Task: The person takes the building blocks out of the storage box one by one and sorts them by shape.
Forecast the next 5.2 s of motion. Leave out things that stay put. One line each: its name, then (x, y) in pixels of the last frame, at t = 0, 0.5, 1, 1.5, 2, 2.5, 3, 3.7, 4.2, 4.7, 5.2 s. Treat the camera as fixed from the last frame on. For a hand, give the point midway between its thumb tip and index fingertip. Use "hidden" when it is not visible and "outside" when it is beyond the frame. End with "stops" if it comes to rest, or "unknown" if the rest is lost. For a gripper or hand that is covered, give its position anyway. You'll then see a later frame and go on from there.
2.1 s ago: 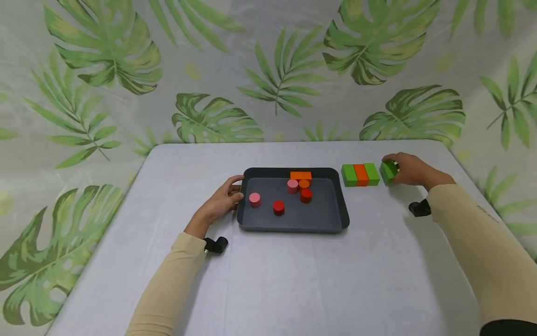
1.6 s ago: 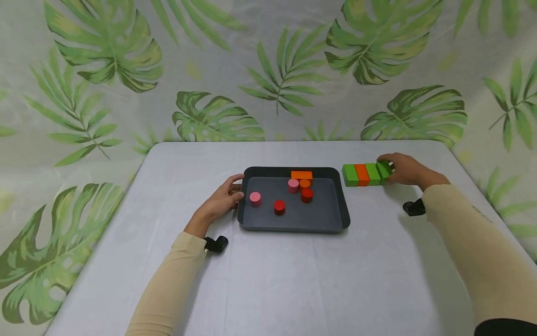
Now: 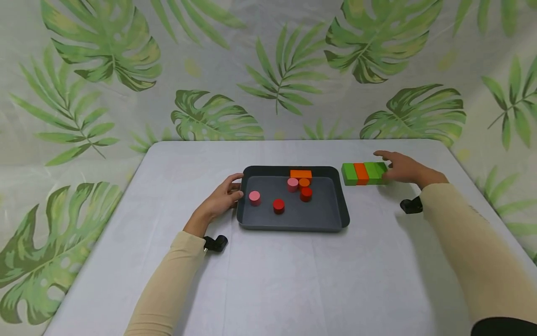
orange rectangular block: (300, 174) (300, 174) (300, 174) (300, 174) (300, 174) (297, 174) (294, 180) (291, 182) (292, 183) (292, 183) (298, 171)
right hand: (380, 166) (370, 150) (341, 153) (313, 166) (310, 172) (298, 177) (298, 181) (292, 180) (293, 181) (293, 182) (299, 170)

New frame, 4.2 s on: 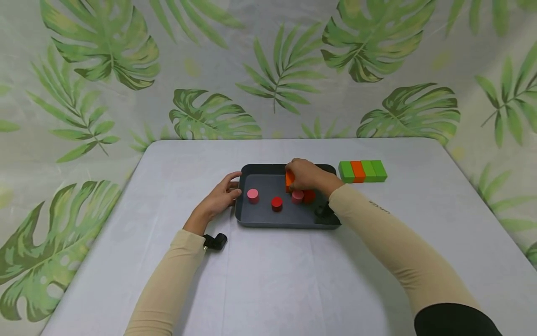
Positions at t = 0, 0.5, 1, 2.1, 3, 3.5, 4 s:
orange rectangular block: (289, 181) (289, 180) (295, 169) (359, 160) (397, 160) (392, 165) (389, 167)
right hand: (291, 179) (291, 180) (297, 168) (360, 162) (400, 160) (395, 165) (391, 168)

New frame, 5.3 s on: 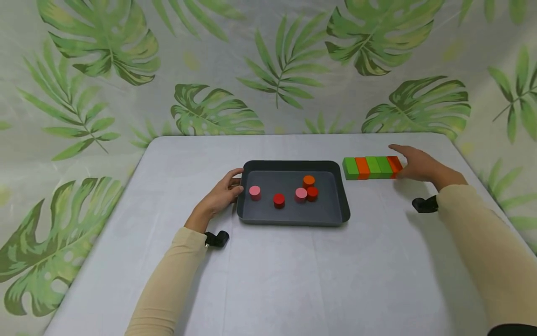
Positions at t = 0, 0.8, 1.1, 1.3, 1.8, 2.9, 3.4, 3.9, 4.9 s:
pink cylinder block: (255, 192) (255, 192) (255, 192) (255, 192) (255, 192) (255, 192) (254, 193) (262, 184) (351, 175)
right hand: (395, 161) (370, 149) (344, 151) (322, 157) (280, 174) (257, 192) (257, 193) (264, 183) (353, 174)

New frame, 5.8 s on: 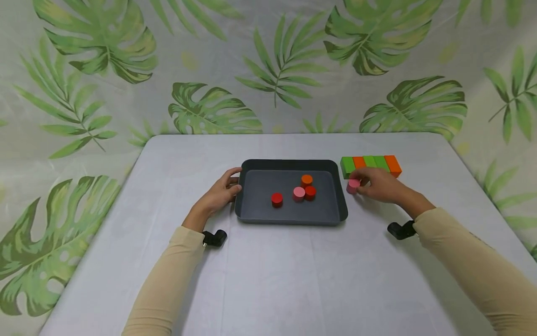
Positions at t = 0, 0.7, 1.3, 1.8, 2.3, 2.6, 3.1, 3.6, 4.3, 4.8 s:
red cylinder block: (277, 200) (277, 200) (277, 200) (277, 200) (277, 200) (274, 199) (274, 198) (277, 194) (334, 174) (373, 176)
right hand: (355, 185) (355, 185) (323, 172) (285, 185) (273, 197) (275, 199) (276, 199) (277, 194) (336, 175) (374, 176)

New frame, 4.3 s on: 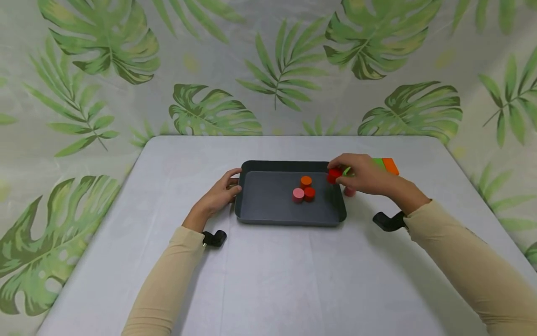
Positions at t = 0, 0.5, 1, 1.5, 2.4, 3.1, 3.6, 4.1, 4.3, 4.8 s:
red cylinder block: (334, 175) (372, 177) (368, 185) (366, 187) stops
right hand: (336, 176) (373, 178) (370, 184) (368, 186) (365, 185) (356, 172) (329, 168) (301, 182) (297, 187) (298, 193)

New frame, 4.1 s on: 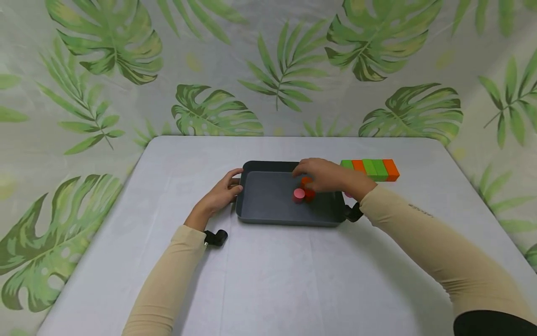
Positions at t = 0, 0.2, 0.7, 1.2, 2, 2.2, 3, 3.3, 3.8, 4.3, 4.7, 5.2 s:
pink cylinder block: (300, 195) (300, 195) (297, 195) (295, 188) (341, 170) (360, 170) (384, 184) (379, 188) stops
right hand: (302, 182) (298, 187) (299, 193) (295, 189) (343, 169) (362, 169) (384, 183) (380, 185) (379, 189) (381, 187) (379, 173) (328, 171)

